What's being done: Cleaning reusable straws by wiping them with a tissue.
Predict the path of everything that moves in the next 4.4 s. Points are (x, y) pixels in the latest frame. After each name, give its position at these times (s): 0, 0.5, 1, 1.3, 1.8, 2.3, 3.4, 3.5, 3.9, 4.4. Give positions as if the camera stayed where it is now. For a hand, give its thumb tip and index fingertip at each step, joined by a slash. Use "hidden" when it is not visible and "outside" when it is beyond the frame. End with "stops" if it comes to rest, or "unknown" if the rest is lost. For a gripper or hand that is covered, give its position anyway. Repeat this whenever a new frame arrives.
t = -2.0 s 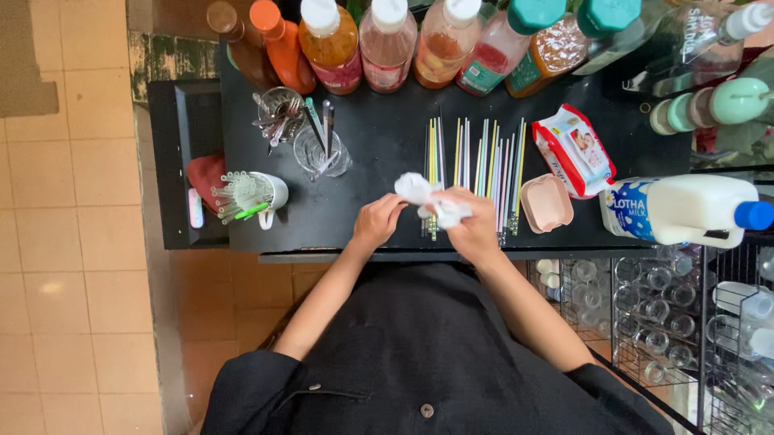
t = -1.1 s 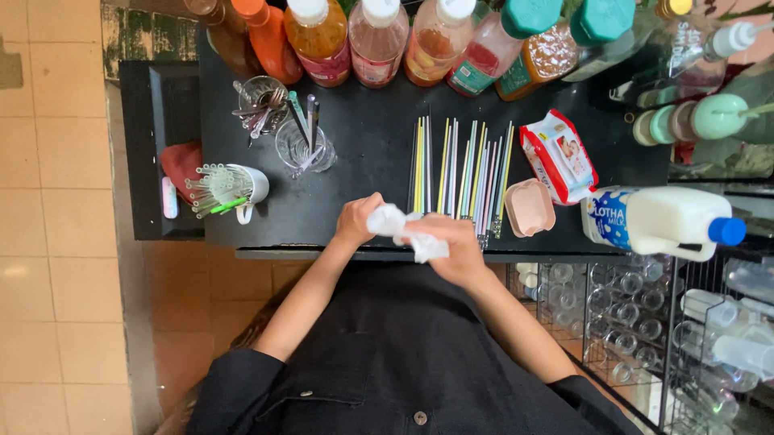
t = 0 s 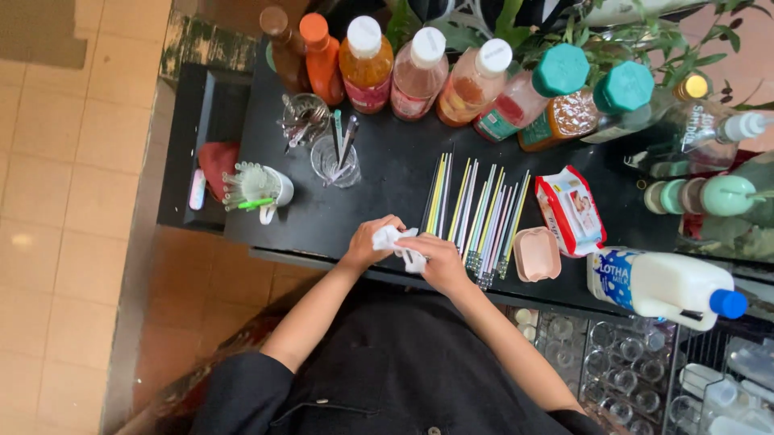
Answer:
white tissue: (399, 245) (423, 241) (409, 226) (428, 223) (407, 225) (414, 226) (425, 219) (438, 218) (392, 220) (399, 245)
thin dark straw: (414, 238) (398, 234) (421, 233) (415, 227) (418, 228) (400, 227) (402, 219) (407, 218) (398, 227) hidden
left hand: (406, 238)/(401, 231) (397, 235)/(399, 231) (403, 231)/(404, 228) (412, 227)/(406, 221) (404, 231)/(401, 224) (398, 233)/(396, 228) (401, 222)/(402, 216) (402, 224)/(405, 217) (393, 230)/(389, 230) (386, 231)/(390, 225)
right hand: (406, 256)/(398, 242) (422, 250)/(421, 236) (414, 240)/(409, 221) (437, 234)/(426, 218) (417, 235)/(407, 220) (409, 229)/(407, 219) (430, 229)/(420, 216) (432, 225)/(430, 216) (392, 236)/(392, 226) (398, 256)/(394, 243)

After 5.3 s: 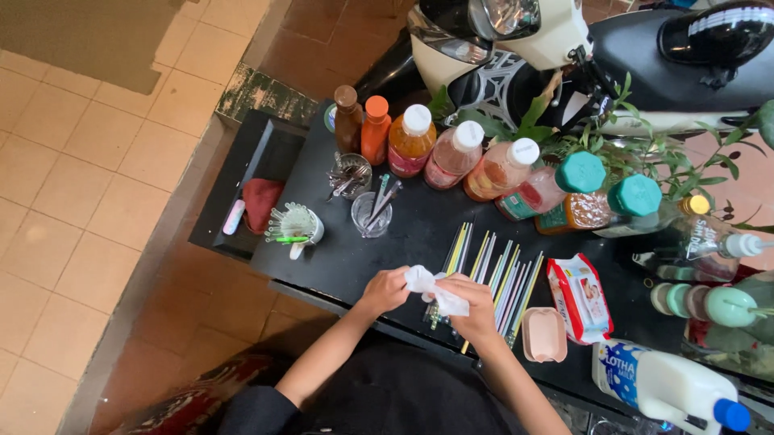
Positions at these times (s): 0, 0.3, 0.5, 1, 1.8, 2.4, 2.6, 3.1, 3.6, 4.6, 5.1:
white tissue: (434, 290) (412, 281) (407, 278) (502, 285) (494, 288) (446, 294) (437, 292) (462, 286) (462, 283) (453, 293) (524, 292)
thin dark straw: hidden hidden (420, 282) (430, 260) (448, 258) stops
pale lilac straw: (381, 205) (381, 205) (381, 205) (381, 205) (381, 205) (374, 232) (384, 254) (478, 283) (462, 269) (443, 293) (474, 290)
left hand: (410, 282)/(415, 276) (409, 284)/(412, 280) (407, 287)/(408, 285) (423, 282)/(422, 280) (403, 271)/(403, 258) (362, 258)/(362, 250) (335, 308)/(338, 304) (403, 317)/(421, 320) (429, 310)/(439, 302) (416, 308)/(421, 302) (436, 312)/(440, 306)
right hand: (435, 297)/(430, 286) (417, 290)/(411, 276) (412, 291)/(410, 275) (490, 289)/(494, 281) (486, 294)/(486, 284) (439, 301)/(438, 293) (442, 298)/(434, 287) (470, 295)/(462, 281) (473, 290)/(464, 283) (460, 302)/(456, 292) (523, 301)/(528, 284)

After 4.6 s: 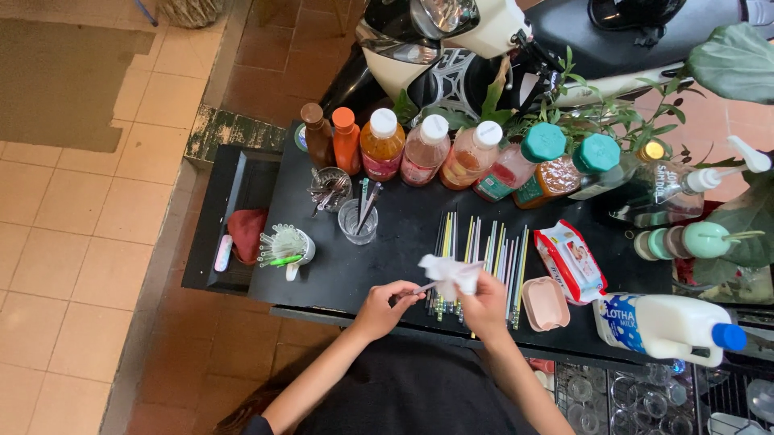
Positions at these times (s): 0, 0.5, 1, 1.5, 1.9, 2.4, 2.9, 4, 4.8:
white tissue: (449, 274) (514, 258) (460, 276) (435, 271) (484, 260) (544, 255) (471, 274) (492, 252) (491, 262)
pale lilac straw: (440, 282) (472, 275) (451, 285) (439, 273) (444, 278) (487, 268) (475, 279) (447, 254) (464, 271)
left hand: (416, 297)/(420, 290) (436, 296)/(439, 290) (439, 301)/(440, 292) (418, 290)/(420, 283) (416, 294)/(414, 286) (447, 278)/(452, 271) (453, 294)/(456, 284) (386, 250)/(389, 240) (440, 281)/(445, 271)
right hand: (456, 282)/(451, 273) (514, 266)/(515, 251) (473, 288)/(465, 276) (439, 280)/(436, 269) (482, 265)/(482, 254) (544, 261)/(547, 247) (486, 282)/(479, 275) (492, 257)/(492, 245) (491, 267)/(486, 261)

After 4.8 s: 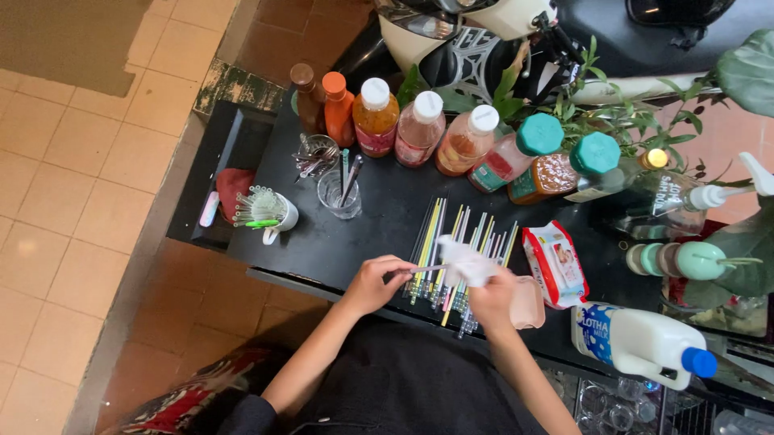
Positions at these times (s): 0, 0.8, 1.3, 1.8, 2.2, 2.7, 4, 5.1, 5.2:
white tissue: (467, 261) (378, 255) (405, 249) (421, 250) (393, 252) (381, 253) (404, 258) (415, 256) (444, 268)
pale lilac straw: (438, 267) (378, 257) (406, 247) (406, 249) (406, 250) (384, 250) hidden (418, 251) (410, 248)
left hand: (409, 274)/(416, 265) (369, 272)/(370, 269) (402, 263)/(394, 258) (404, 262)/(397, 258) (396, 261)/(398, 257) (385, 269)/(387, 266) (403, 260)/(404, 249) stops
right hand: (466, 266)/(462, 259) (387, 269)/(384, 259) (417, 258)/(416, 248) (427, 251)/(424, 243) (403, 258)/(398, 248) (389, 263)/(387, 251) (413, 269)/(405, 258) (423, 266)/(420, 251) (449, 277)/(450, 268)

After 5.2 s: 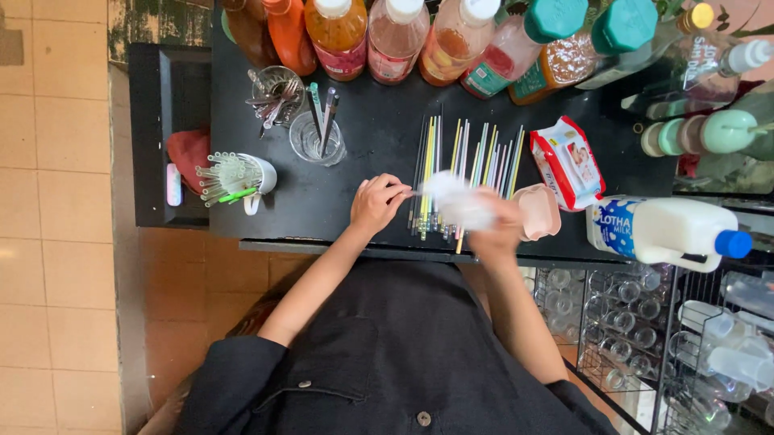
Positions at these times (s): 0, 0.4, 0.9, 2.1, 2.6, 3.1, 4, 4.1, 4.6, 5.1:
white tissue: (457, 201) (496, 172) (460, 164) (386, 189) (434, 174) (403, 189) (487, 202) (499, 209) (504, 205) (582, 153)
pale lilac straw: (417, 192) (389, 152) (455, 104) stops
long black straw: (328, 123) (328, 123) (328, 123) (371, 194) (406, 180) (430, 176) (482, 205) (498, 213) (528, 203) (485, 207)
light blue straw with teal end: (317, 111) (317, 111) (317, 111) (355, 153) (358, 188) (350, 202) (334, 232) (349, 234) (399, 240) (372, 254)
left hand: (407, 194)/(406, 189) (405, 213)/(392, 215) (317, 139)/(299, 110) (276, 196)/(276, 186) (319, 204)/(324, 200) (359, 221)/(349, 216) (383, 236)/(380, 222) (404, 241)/(401, 225) (450, 248)/(446, 242) (418, 258)/(421, 254)
right hand: (465, 209)/(465, 199) (490, 185)/(490, 182) (463, 178)/(461, 168) (388, 205)/(387, 189) (435, 178)/(433, 175) (407, 191)/(404, 186) (494, 200)/(488, 186) (495, 204)/(496, 190) (512, 202)/(510, 186) (589, 153)/(572, 142)

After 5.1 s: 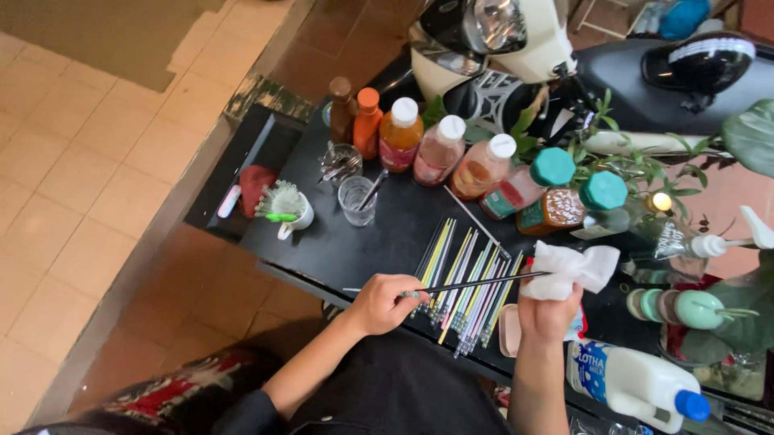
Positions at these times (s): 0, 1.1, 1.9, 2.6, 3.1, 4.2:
white tissue: (568, 269) (427, 240) (520, 281) (501, 304) (489, 275) (388, 255)
long black straw: (484, 283) hidden (446, 280) (541, 296) (472, 266) (395, 232)
light blue straw with teal end: (380, 292) (273, 264) (359, 276) (453, 306) (405, 275) (304, 231)
left hand: (420, 297)/(423, 296) (293, 261)/(286, 268) (379, 276)/(370, 289) (477, 305)/(475, 305) (440, 277)/(440, 267) (332, 235)/(338, 227)
right hand: (574, 271)/(561, 258) (423, 237)/(420, 227) (524, 278)/(512, 267) (507, 305)/(505, 294) (483, 273)/(479, 268) (387, 254)/(383, 247)

